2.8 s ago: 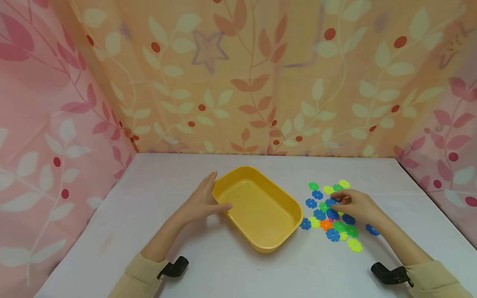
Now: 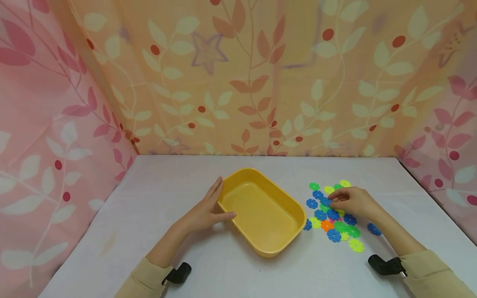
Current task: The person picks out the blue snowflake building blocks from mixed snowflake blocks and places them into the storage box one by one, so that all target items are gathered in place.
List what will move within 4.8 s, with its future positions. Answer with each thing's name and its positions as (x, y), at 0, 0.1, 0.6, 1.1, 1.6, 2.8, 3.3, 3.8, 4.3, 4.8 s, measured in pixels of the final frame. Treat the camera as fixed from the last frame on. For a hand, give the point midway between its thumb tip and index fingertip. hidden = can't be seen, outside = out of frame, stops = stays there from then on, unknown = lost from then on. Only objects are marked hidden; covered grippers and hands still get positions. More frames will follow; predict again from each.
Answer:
blue snowflake block: (326, 201) (325, 201) (317, 189) (254, 171) (229, 190) (227, 204) stops
right hand: (329, 205) (329, 205) (319, 191) (257, 172) (232, 191) (242, 180) (305, 183) (320, 193) stops

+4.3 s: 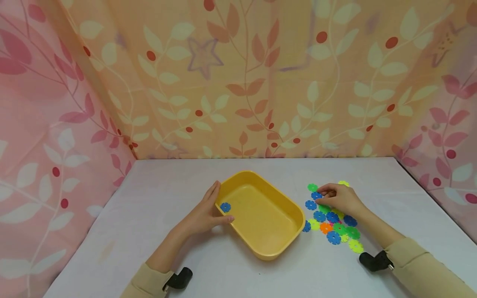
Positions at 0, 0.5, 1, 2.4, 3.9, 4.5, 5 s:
blue snowflake block: (317, 196) (317, 196) (317, 195) (232, 179) (234, 200) stops
right hand: (317, 197) (318, 198) (319, 197) (235, 179) (236, 201) (238, 188) (276, 173)

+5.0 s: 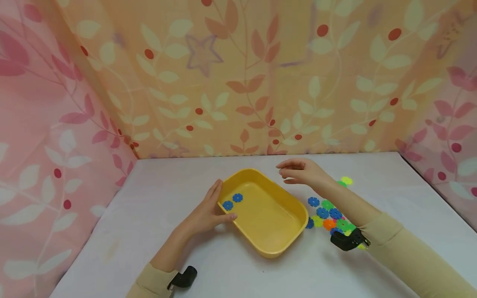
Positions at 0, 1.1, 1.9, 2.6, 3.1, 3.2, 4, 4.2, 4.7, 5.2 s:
blue snowflake block: (310, 223) (310, 223) (311, 222) (312, 219) (312, 215) (312, 213) (264, 181) (248, 182) (240, 187) (237, 182)
right hand: (278, 171) (311, 223) (311, 224) (313, 222) (315, 218) (315, 213) (267, 183) (250, 184) (242, 187) (240, 183)

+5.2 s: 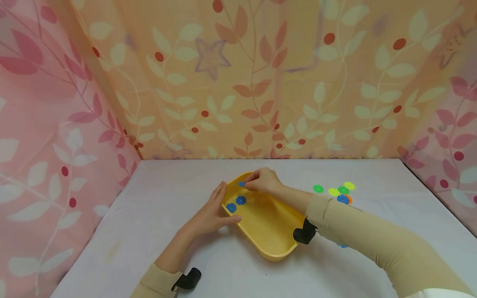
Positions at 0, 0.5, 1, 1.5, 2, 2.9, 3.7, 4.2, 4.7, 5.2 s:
blue snowflake block: (241, 185) (243, 188) (250, 196) stops
right hand: (244, 186) (245, 188) (251, 198) (249, 194) (252, 197) (254, 181) (332, 212) (329, 221) stops

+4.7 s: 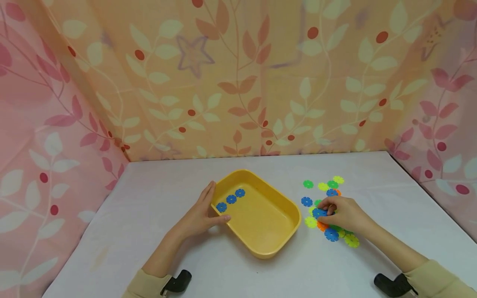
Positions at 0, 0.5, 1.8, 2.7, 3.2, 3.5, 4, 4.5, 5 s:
blue snowflake block: (319, 214) (319, 213) (317, 214) (317, 213) (317, 213) (317, 213) (316, 213) (313, 208) (308, 200)
right hand: (319, 216) (318, 216) (317, 216) (317, 216) (317, 216) (317, 216) (317, 215) (315, 212) (310, 202)

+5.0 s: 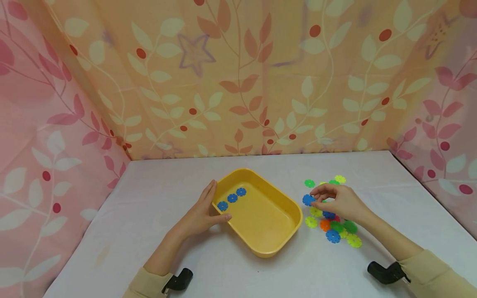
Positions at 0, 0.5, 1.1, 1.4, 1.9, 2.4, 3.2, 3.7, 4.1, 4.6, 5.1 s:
blue snowflake block: (309, 199) (302, 191) (249, 191) (232, 195) (227, 198) (232, 211) (236, 215) (233, 218) stops
right hand: (311, 202) (304, 194) (250, 192) (234, 195) (229, 198) (233, 212) (238, 215) (235, 217) (236, 206) (277, 186) (324, 213)

